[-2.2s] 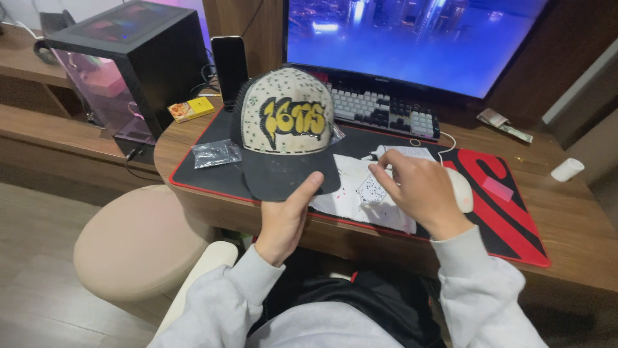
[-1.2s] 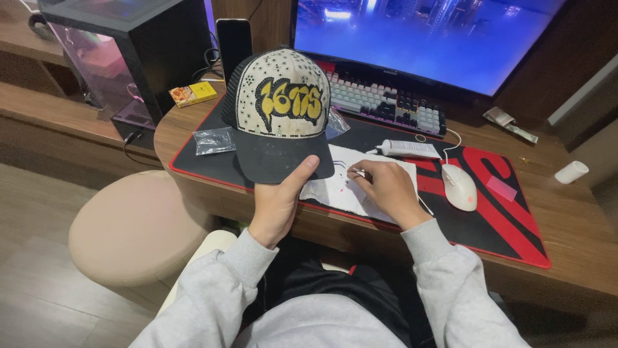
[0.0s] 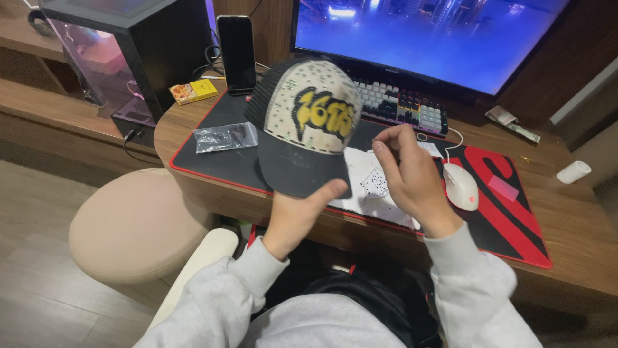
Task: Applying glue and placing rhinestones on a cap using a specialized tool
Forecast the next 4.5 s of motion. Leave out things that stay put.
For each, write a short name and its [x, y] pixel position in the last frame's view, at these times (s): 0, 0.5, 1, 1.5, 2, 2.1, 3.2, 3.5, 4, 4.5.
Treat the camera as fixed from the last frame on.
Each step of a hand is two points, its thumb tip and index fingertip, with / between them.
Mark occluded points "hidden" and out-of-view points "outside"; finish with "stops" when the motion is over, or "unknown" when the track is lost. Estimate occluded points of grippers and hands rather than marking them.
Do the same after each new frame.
black and cream cap with yellow lettering: [305, 126] [350, 142] [350, 139] [352, 147] [359, 148] [358, 148] [257, 92] [265, 99] [286, 110] [344, 140]
left hand: [339, 183]/[321, 148] [393, 240]/[369, 174] [408, 256]/[382, 176] [412, 265]/[384, 180] [420, 283]/[404, 197] [418, 277]/[400, 212] [304, 149]/[273, 110] [312, 154]/[284, 115] [338, 174]/[313, 136] [385, 228]/[361, 164]
right hand: [380, 145]/[379, 140] [371, 174]/[386, 180] [376, 178]/[396, 186] [375, 186]/[402, 198] [381, 194]/[401, 199] [381, 194]/[401, 197] [362, 177]/[357, 173] [359, 179]/[355, 172] [365, 166]/[368, 152] [372, 169]/[371, 167]

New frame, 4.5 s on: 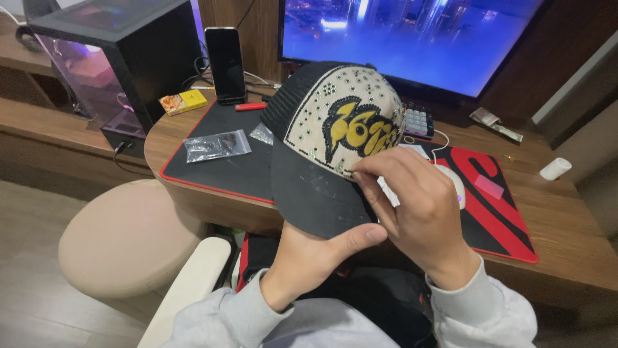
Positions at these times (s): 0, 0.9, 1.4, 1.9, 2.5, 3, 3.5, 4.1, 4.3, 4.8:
black and cream cap with yellow lettering: [332, 144] [337, 150] [340, 155] [341, 151] [264, 113] [295, 126] [296, 127] [307, 132] [313, 137] [318, 141]
thin white applicator stick: hidden hidden hidden hidden [352, 178] [355, 180] [367, 155] [362, 158] [365, 165] hidden
left hand: [375, 228]/[349, 167] [396, 257]/[367, 179] [401, 264]/[384, 213] [398, 260]/[379, 188] [310, 163]/[283, 125] [339, 195]/[313, 147] [339, 195]/[317, 148] [352, 206]/[331, 163] [353, 209]/[338, 165] [355, 212]/[334, 165]
right hand: [361, 172]/[359, 169] [358, 187]/[380, 192] [361, 192]/[386, 193] [367, 194]/[388, 192] [348, 179]/[349, 175] [347, 181]/[352, 181] [375, 147]/[369, 149] [356, 177]/[355, 176] [356, 186]/[358, 185] [363, 176]/[361, 184]

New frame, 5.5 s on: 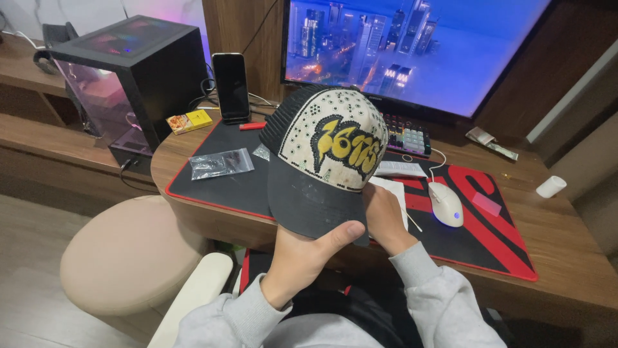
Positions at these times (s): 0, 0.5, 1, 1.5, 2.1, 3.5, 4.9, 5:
black and cream cap with yellow lettering: [325, 158] [329, 159] [332, 152] [330, 150] [328, 148] [306, 133] [319, 144] [320, 146]
left hand: [358, 224]/[337, 176] [353, 223]/[334, 178] [349, 219]/[335, 175] [338, 210]/[322, 167] [333, 208]/[314, 157] [309, 180]/[297, 148] [348, 217]/[331, 178] [349, 219]/[332, 182]
right hand: [368, 199]/[365, 205] [359, 203]/[366, 210] [357, 198]/[366, 187] [369, 181]/[367, 174] [368, 188]/[377, 197] [414, 198]/[410, 194] [398, 220]/[394, 213] [392, 213]/[394, 215]

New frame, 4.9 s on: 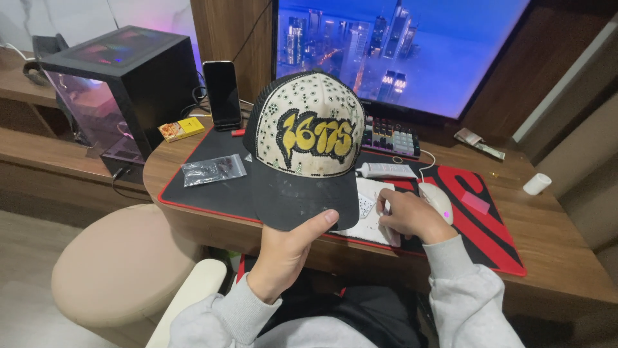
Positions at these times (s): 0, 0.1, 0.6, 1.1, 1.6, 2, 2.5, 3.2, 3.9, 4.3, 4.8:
black and cream cap with yellow lettering: [305, 148] [306, 149] [297, 145] [279, 123] [230, 97] [269, 120] [293, 147] [335, 183] [346, 184] stops
silver-white glue tube: [387, 170] [387, 170] [387, 170] [387, 170] [387, 170] [387, 170] [409, 135] [424, 177] [470, 222] [471, 225] [464, 227]
pink and white rhinestone picker pen: [387, 213] [387, 213] [410, 180] [390, 216] [379, 207] stops
left hand: [335, 217]/[319, 180] [336, 218]/[319, 184] [332, 215]/[315, 181] [305, 208]/[274, 153] [230, 169]/[215, 118] [290, 188]/[259, 146] [325, 209]/[307, 166] [361, 232]/[356, 183] [388, 259]/[374, 195] [395, 264]/[377, 191] [394, 266]/[376, 191]
right hand: [387, 220]/[384, 214] [382, 213]/[383, 215] [397, 187]/[402, 182] [385, 224]/[383, 213] [400, 208]/[378, 194] [393, 174]/[372, 156] [424, 141]/[455, 110] [479, 177]/[489, 131] [409, 224]/[416, 197] [400, 224]/[408, 207] [393, 224]/[405, 207]

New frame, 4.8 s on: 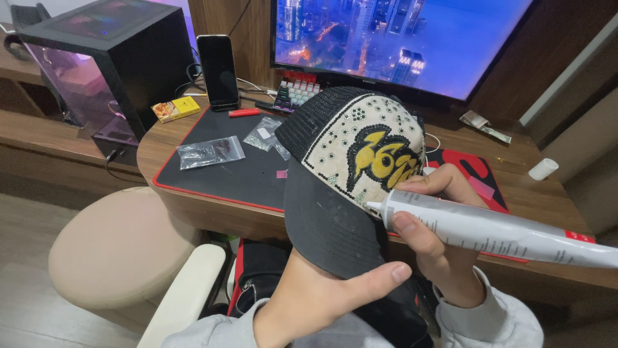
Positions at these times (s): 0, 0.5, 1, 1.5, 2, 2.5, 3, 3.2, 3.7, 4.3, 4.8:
black and cream cap with yellow lettering: [350, 176] [349, 176] [348, 176] [348, 176] [348, 177] [353, 178] [290, 139] [254, 119] [262, 127] [320, 148] [350, 168]
silver-white glue tube: [492, 229] [490, 229] [489, 229] [489, 229] [489, 230] [536, 189] [505, 148] [440, 148] [430, 168] [472, 163] [502, 195]
left hand: [403, 265]/[384, 181] [401, 267]/[385, 187] [401, 267]/[382, 185] [402, 266]/[384, 186] [402, 266]/[382, 186] [394, 255]/[377, 189] [301, 166]/[284, 133] [260, 140]/[242, 116] [271, 144]/[257, 115] [351, 202]/[334, 148] [389, 250]/[388, 207]
right hand: [401, 216]/[413, 197] [399, 215]/[413, 198] [398, 214]/[411, 197] [400, 213]/[414, 197] [398, 213]/[413, 197] [554, 177]/[485, 172] [456, 133]/[471, 106] [426, 161]/[458, 114] [420, 147]/[435, 128] [445, 206]/[533, 80] [450, 201]/[422, 156]

